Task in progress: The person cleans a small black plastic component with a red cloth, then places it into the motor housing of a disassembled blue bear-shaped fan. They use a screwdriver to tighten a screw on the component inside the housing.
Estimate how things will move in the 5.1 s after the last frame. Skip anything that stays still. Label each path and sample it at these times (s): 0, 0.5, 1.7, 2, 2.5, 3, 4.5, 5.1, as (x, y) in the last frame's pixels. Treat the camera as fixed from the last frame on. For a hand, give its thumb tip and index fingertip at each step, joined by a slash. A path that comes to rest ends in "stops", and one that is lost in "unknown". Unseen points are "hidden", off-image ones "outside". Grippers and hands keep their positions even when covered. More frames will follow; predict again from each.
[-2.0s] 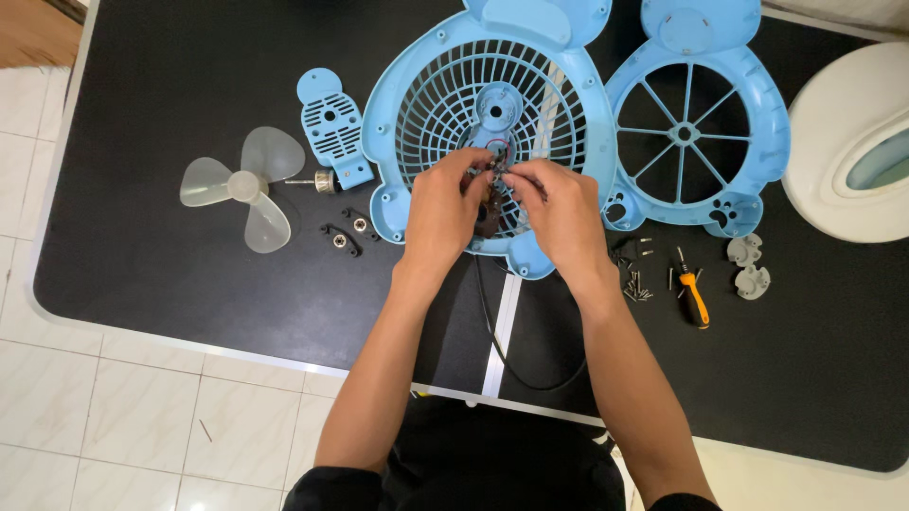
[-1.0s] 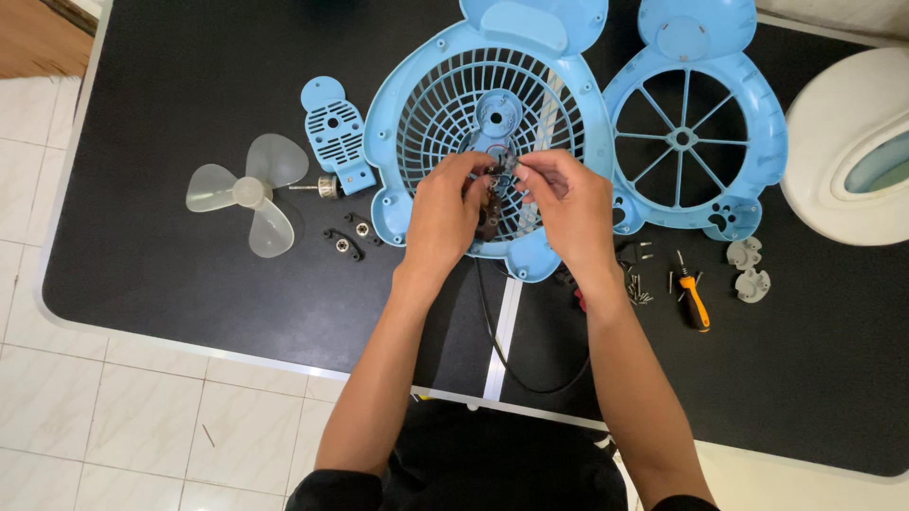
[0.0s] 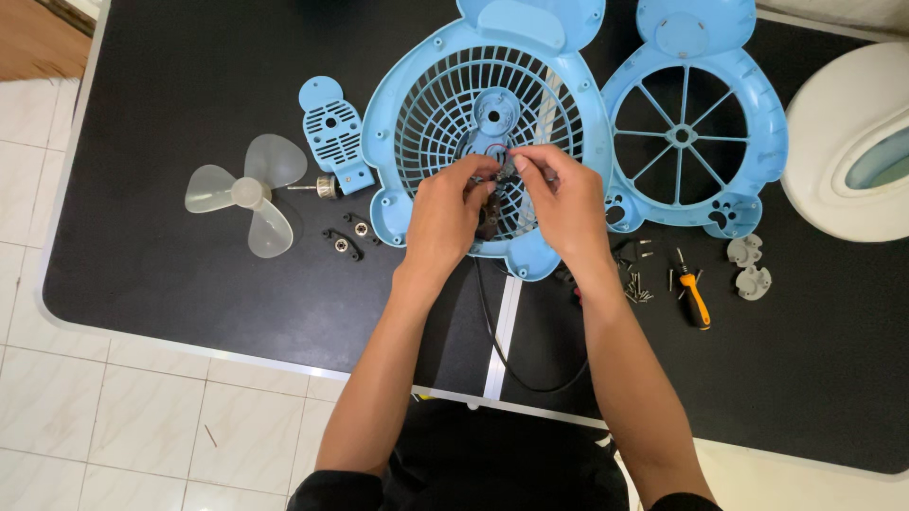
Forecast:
right hand: (519, 163)/(514, 155) (513, 165)/(509, 152) (508, 168)/(511, 164) (511, 166)/(515, 165) (512, 168)/(513, 162) (505, 187)/(504, 163) stops

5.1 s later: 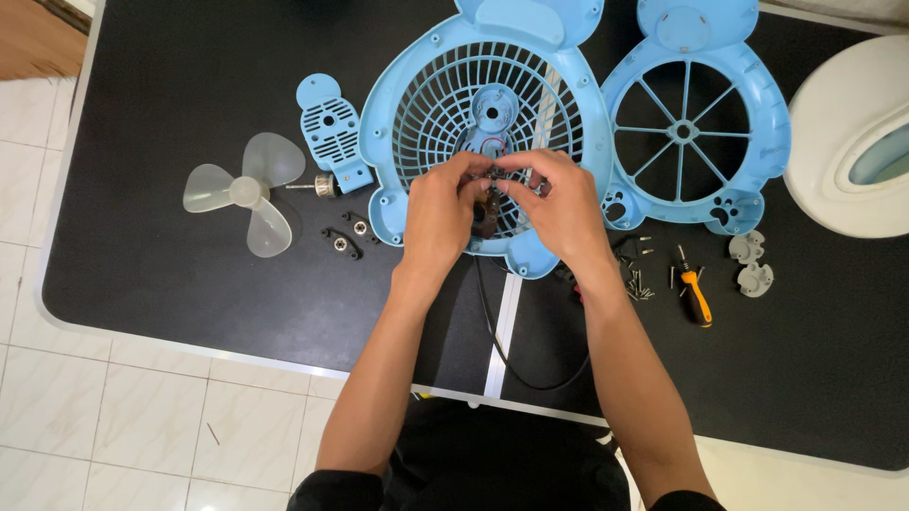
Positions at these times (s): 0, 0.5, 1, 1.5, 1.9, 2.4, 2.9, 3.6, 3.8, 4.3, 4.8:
black switch piece with wires: (494, 172) (494, 173) (493, 173) (493, 175) (494, 175) (494, 174) (493, 174) (491, 156) (488, 150) (489, 131) (489, 131)
left hand: (483, 181)/(487, 162) (484, 181)/(486, 162) (483, 181)/(486, 162) (484, 183)/(486, 163) (483, 183)/(487, 164) (483, 182)/(487, 165) (486, 181)/(488, 164) (481, 172)/(481, 154) (480, 159)/(483, 141) (526, 219)/(531, 208) (572, 298)/(573, 288)
right hand: (501, 188)/(501, 158) (500, 188)/(500, 160) (499, 190)/(498, 161) (499, 189)/(501, 164) (499, 191)/(499, 165) (498, 189)/(497, 163) (502, 175)/(502, 161) (526, 163)/(536, 148) (550, 179)/(573, 146) (612, 245)/(623, 228) (576, 292)/(580, 274)

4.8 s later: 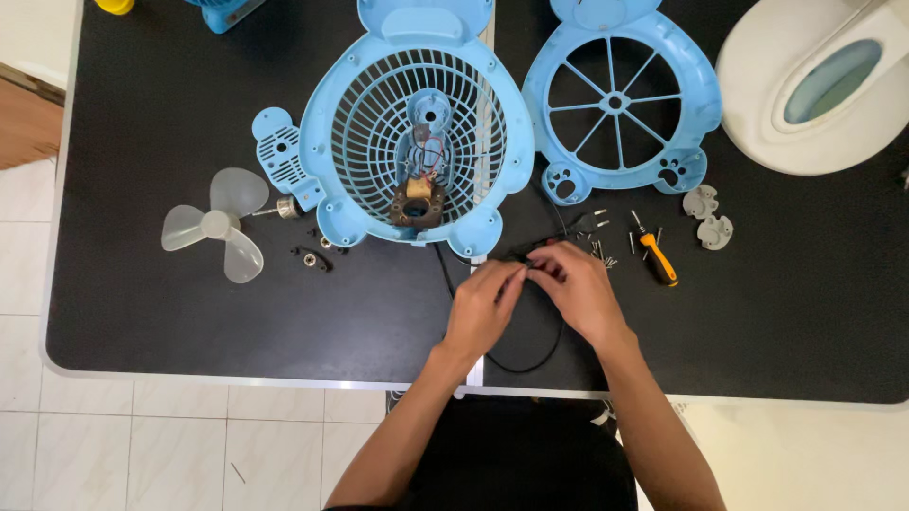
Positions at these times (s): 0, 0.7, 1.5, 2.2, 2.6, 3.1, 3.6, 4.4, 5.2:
small black plastic component: (525, 249) (525, 249) (525, 249) (525, 249) (525, 249) (531, 239) (531, 243) (546, 254) (548, 262)
right hand: (532, 273)/(533, 254) (522, 277)/(528, 261) (571, 263)/(578, 262) (565, 264)/(570, 258) (550, 254)/(556, 242) (524, 246)/(532, 223) (522, 251)/(530, 230) (557, 260)/(554, 244) (558, 272)/(553, 250)

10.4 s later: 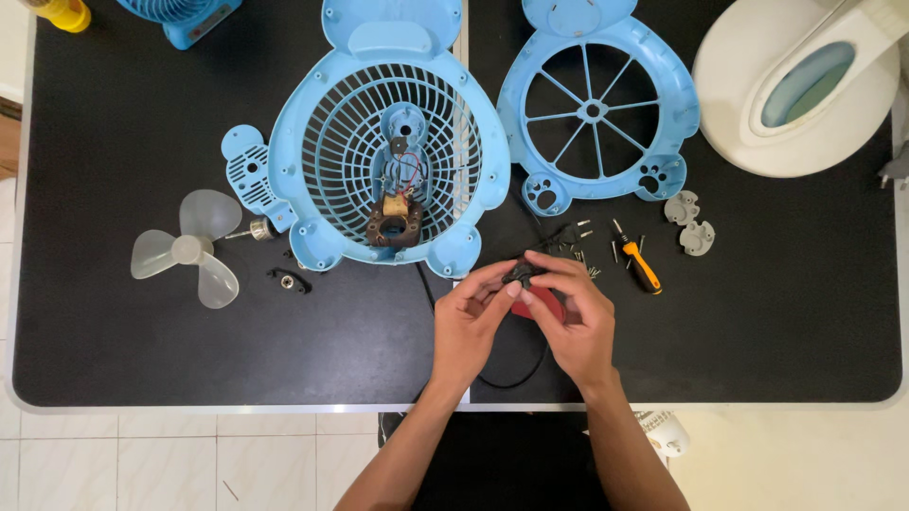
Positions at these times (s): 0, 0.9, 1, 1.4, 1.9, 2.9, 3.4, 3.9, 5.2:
right hand: (526, 295)/(533, 279) (528, 289)/(537, 284) (526, 290)/(537, 285) (528, 284)/(535, 286) (528, 285)/(531, 291) (535, 285)/(522, 297) (534, 288)/(521, 300) (534, 289)/(525, 304) (530, 294)/(540, 283)

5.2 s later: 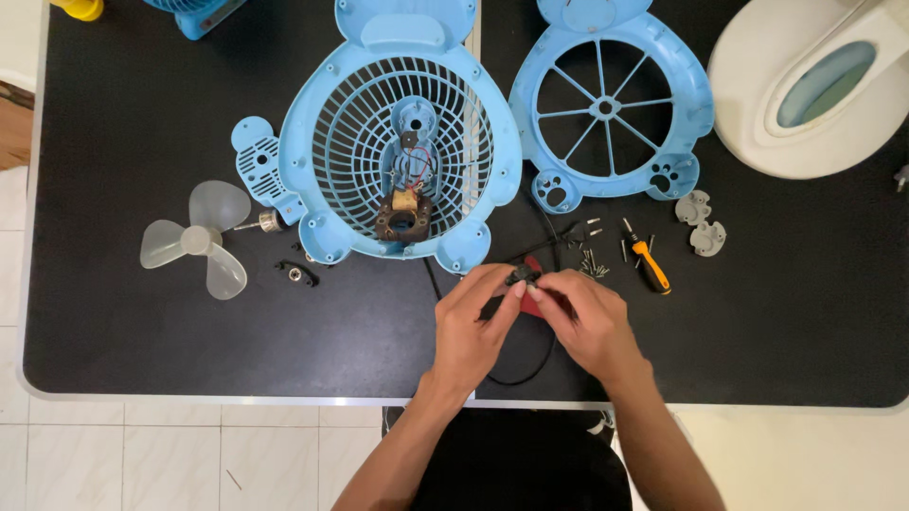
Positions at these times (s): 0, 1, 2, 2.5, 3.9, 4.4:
small black plastic component: (523, 275) (525, 272) (521, 270) (519, 271) (391, 136) (394, 124)
left hand: (523, 289)/(517, 268) (518, 284)/(521, 265) (513, 279)/(522, 265) (508, 281)/(518, 268) (393, 193)/(393, 147) (401, 188)/(397, 139)
right hand: (534, 291)/(544, 280) (529, 296)/(539, 299) (524, 290)/(536, 275) (525, 284)/(533, 272) (402, 131)/(400, 121) (403, 119)/(401, 106)

